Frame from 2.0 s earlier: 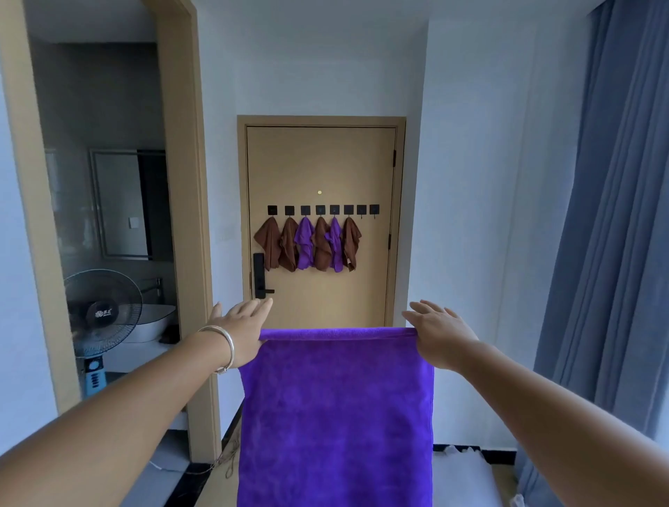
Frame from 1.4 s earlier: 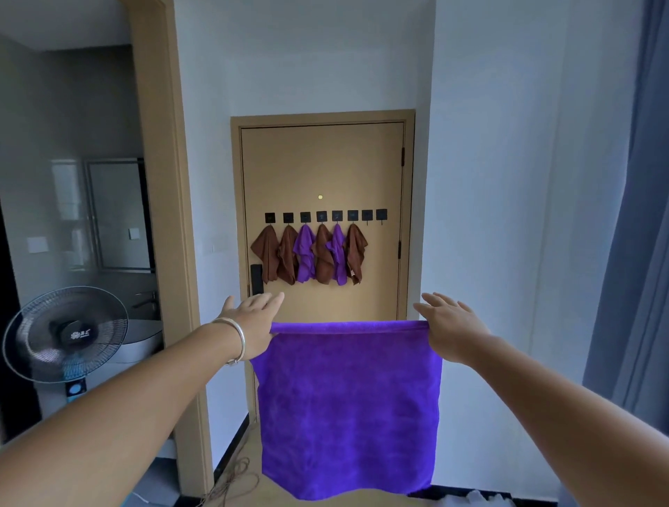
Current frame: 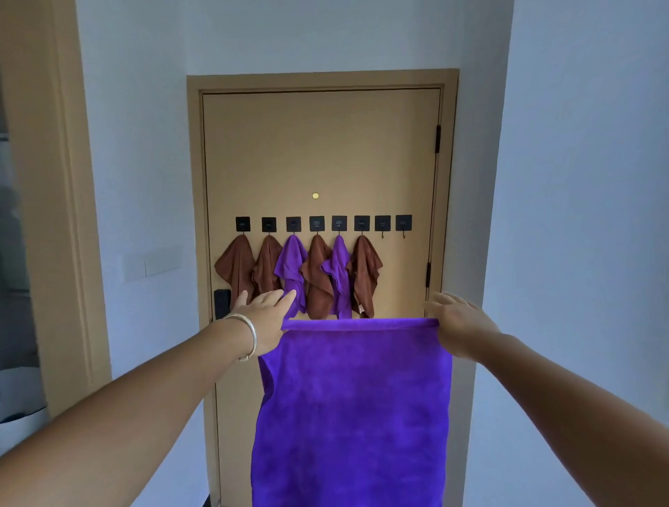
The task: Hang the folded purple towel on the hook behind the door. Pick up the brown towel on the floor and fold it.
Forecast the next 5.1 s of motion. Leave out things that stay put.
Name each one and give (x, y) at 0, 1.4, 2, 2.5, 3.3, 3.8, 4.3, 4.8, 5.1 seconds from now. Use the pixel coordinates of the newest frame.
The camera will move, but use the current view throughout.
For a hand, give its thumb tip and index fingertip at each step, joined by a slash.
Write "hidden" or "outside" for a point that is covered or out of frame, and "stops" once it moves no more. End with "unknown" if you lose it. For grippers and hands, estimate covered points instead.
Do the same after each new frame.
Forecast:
purple towel: (353, 416) (369, 281) (375, 277) (379, 268) (375, 278) (387, 280) (383, 274) (378, 268) (378, 268)
left hand: (276, 325)/(292, 286) (339, 253)/(355, 247) (354, 242)/(367, 241) (360, 239)/(373, 228) (368, 246)/(371, 242) (384, 263)/(377, 257) (387, 243)/(388, 236) (426, 253)/(433, 233) (485, 265)/(496, 240)
right hand: (448, 320)/(422, 302) (420, 253)/(401, 248) (418, 245)/(401, 246) (399, 240)/(392, 232) (396, 251)/(393, 245) (393, 266)/(389, 255) (418, 255)/(414, 244) (462, 262)/(456, 251) (535, 284)/(531, 267)

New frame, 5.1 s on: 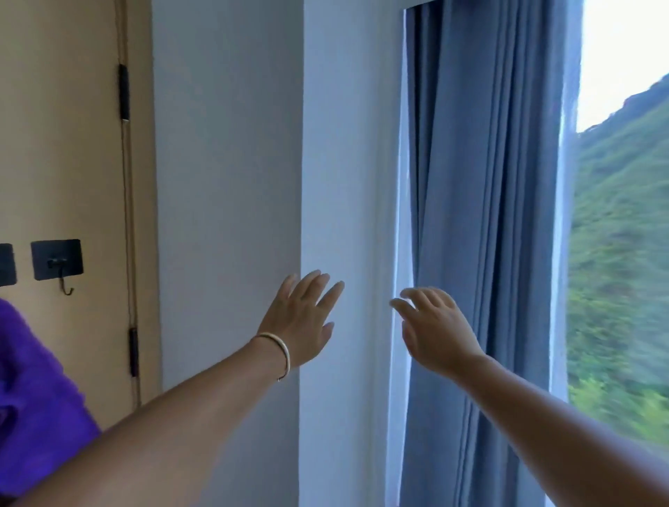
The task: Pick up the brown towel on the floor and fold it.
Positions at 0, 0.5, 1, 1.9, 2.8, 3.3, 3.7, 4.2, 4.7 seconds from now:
left hand: (332, 320)/(337, 278) outside unknown
right hand: (413, 331)/(399, 309) outside unknown

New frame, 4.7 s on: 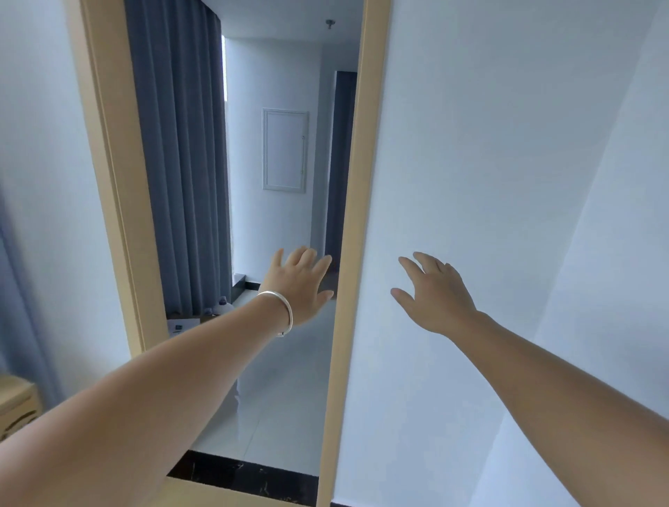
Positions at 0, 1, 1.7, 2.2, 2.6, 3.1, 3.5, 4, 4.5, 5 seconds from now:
left hand: (331, 286)/(328, 251) (169, 266)/(153, 242) outside outside outside outside outside outside outside outside
right hand: (396, 286)/(403, 255) (212, 251)/(205, 230) outside outside outside outside outside outside outside outside

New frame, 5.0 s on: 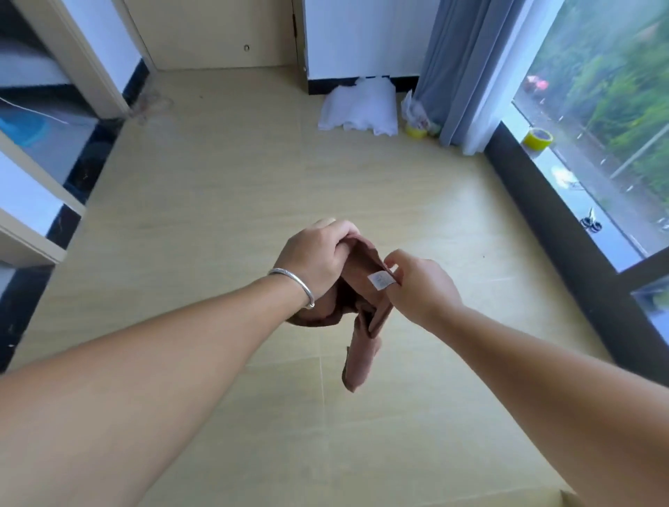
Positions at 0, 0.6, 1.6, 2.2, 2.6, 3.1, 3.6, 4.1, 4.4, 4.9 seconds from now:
brown towel: (353, 301) (248, 424) (301, 421) (329, 457) (311, 450) (294, 94) (290, 293) (321, 451) (328, 489) (333, 462)
left hand: (344, 241)/(360, 243) (328, 410)/(337, 380) (267, 437)/(273, 417) outside (219, 424)/(237, 422) (142, 163)/(164, 168) (177, 355)/(209, 339) outside outside (270, 411)/(268, 395)
right hand: (390, 278)/(383, 267) (382, 394)/(374, 380) (349, 421)/(338, 404) outside (413, 408)/(395, 408) (448, 160)/(423, 163) (439, 327)/(413, 334) outside outside (388, 416)/(387, 402)

